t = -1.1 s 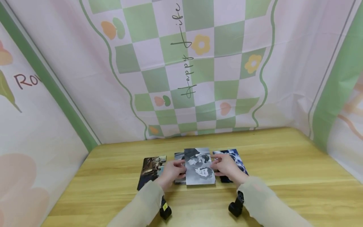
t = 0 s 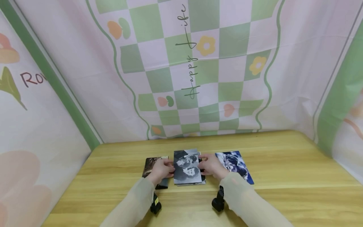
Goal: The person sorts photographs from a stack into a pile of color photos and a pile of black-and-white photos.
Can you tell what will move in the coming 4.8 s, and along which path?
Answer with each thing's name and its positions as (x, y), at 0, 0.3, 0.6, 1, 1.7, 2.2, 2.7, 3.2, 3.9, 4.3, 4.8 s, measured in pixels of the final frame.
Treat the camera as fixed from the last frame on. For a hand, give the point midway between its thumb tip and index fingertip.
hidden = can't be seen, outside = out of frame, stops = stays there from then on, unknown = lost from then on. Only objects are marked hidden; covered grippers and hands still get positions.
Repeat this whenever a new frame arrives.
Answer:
left hand: (182, 165) (183, 165) (184, 167) (185, 167) (185, 166) (191, 163) (201, 162) (215, 164) (225, 168) (227, 170) (228, 170)
right hand: (206, 161) (207, 162) (208, 164) (209, 164) (209, 164) (215, 158) (231, 153) (244, 159) (254, 162) stops

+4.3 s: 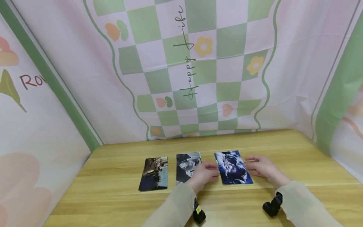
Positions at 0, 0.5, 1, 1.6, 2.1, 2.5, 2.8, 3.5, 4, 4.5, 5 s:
blue and purple color photo: (233, 167) (233, 168) (233, 167) (233, 167) (233, 168) (231, 167) (231, 169) (211, 171) (193, 171) (171, 169) (158, 170)
left hand: (227, 169) (227, 170) (227, 170) (227, 169) (227, 169) (226, 169) (224, 170) (204, 171) (188, 171) (167, 171) (154, 173)
right hand: (252, 162) (252, 163) (253, 163) (254, 162) (254, 163) (252, 163) (249, 164) (231, 165) (213, 165) (193, 163) (180, 165)

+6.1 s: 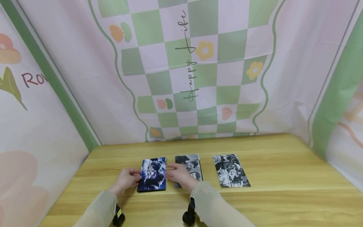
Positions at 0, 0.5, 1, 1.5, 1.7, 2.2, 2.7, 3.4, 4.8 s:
left hand: (149, 175) (148, 175) (151, 171) (167, 167) (175, 164) (200, 164) (213, 165) (222, 167) (219, 171)
right hand: (174, 169) (174, 170) (179, 164) (193, 158) (201, 156) (225, 156) (244, 158) (247, 161) (244, 168)

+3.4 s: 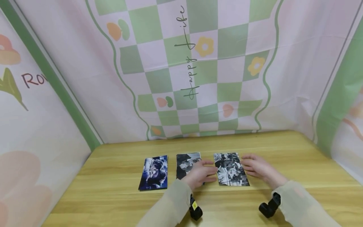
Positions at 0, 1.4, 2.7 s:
black-and-white crowd photo: (231, 169) (228, 172) (190, 167)
left hand: (223, 166) (220, 169) (186, 165)
right hand: (249, 159) (246, 166) (208, 160)

